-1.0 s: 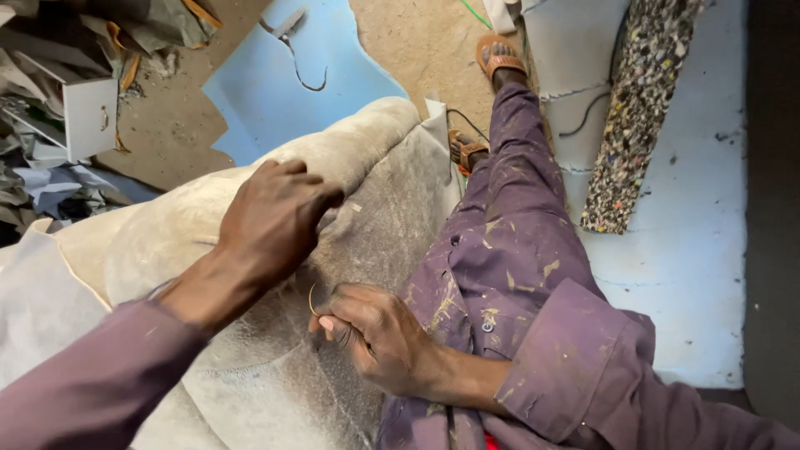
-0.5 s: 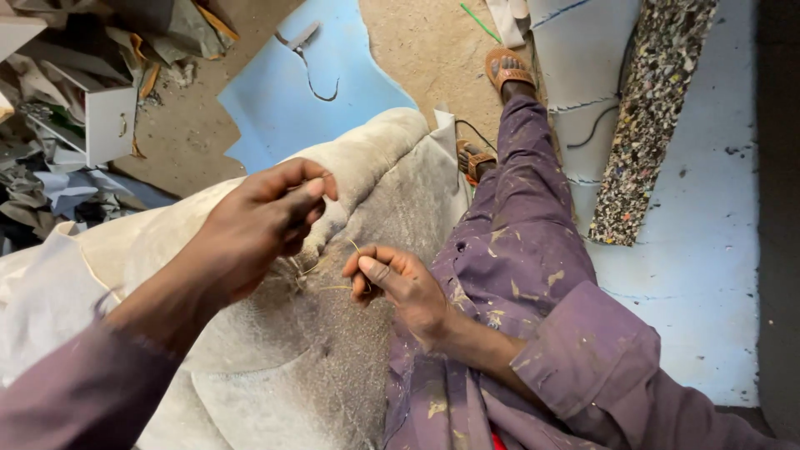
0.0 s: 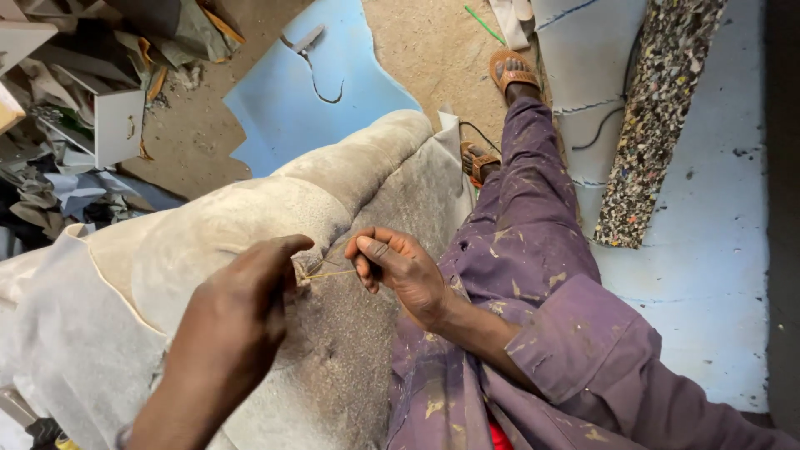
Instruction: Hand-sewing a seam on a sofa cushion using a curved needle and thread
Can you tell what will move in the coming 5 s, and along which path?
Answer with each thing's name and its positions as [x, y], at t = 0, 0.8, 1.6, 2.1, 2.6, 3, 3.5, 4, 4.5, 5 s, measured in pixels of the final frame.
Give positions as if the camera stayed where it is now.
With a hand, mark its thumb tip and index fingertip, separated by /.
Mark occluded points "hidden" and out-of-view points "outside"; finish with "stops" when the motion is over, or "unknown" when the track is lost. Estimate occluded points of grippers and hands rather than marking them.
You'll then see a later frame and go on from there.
curved metal needle: hidden [339, 261] [186, 338] [347, 368] [399, 367] [338, 393] [244, 434] [232, 432] [237, 440] [242, 449]
yellow thread: [328, 270] [328, 299] [313, 326] [334, 320] [319, 286] [341, 281] hidden hidden hidden hidden
left hand: [271, 303]/[310, 245] [322, 280]/[331, 263] [209, 314]/[228, 302] [366, 383]/[380, 386] [415, 379]/[433, 391] [393, 378]/[418, 380] [218, 431]/[228, 421] outside/[239, 434] [225, 449]/outside outside/[207, 449]
right hand: [359, 242]/[348, 256] [341, 296]/[337, 308] [322, 361]/[321, 362] [334, 286]/[323, 297] [337, 294]/[331, 321] [350, 228]/[340, 263] [335, 193]/[346, 221] [327, 200]/[331, 234] [216, 291]/[266, 306] [215, 295]/[258, 301]

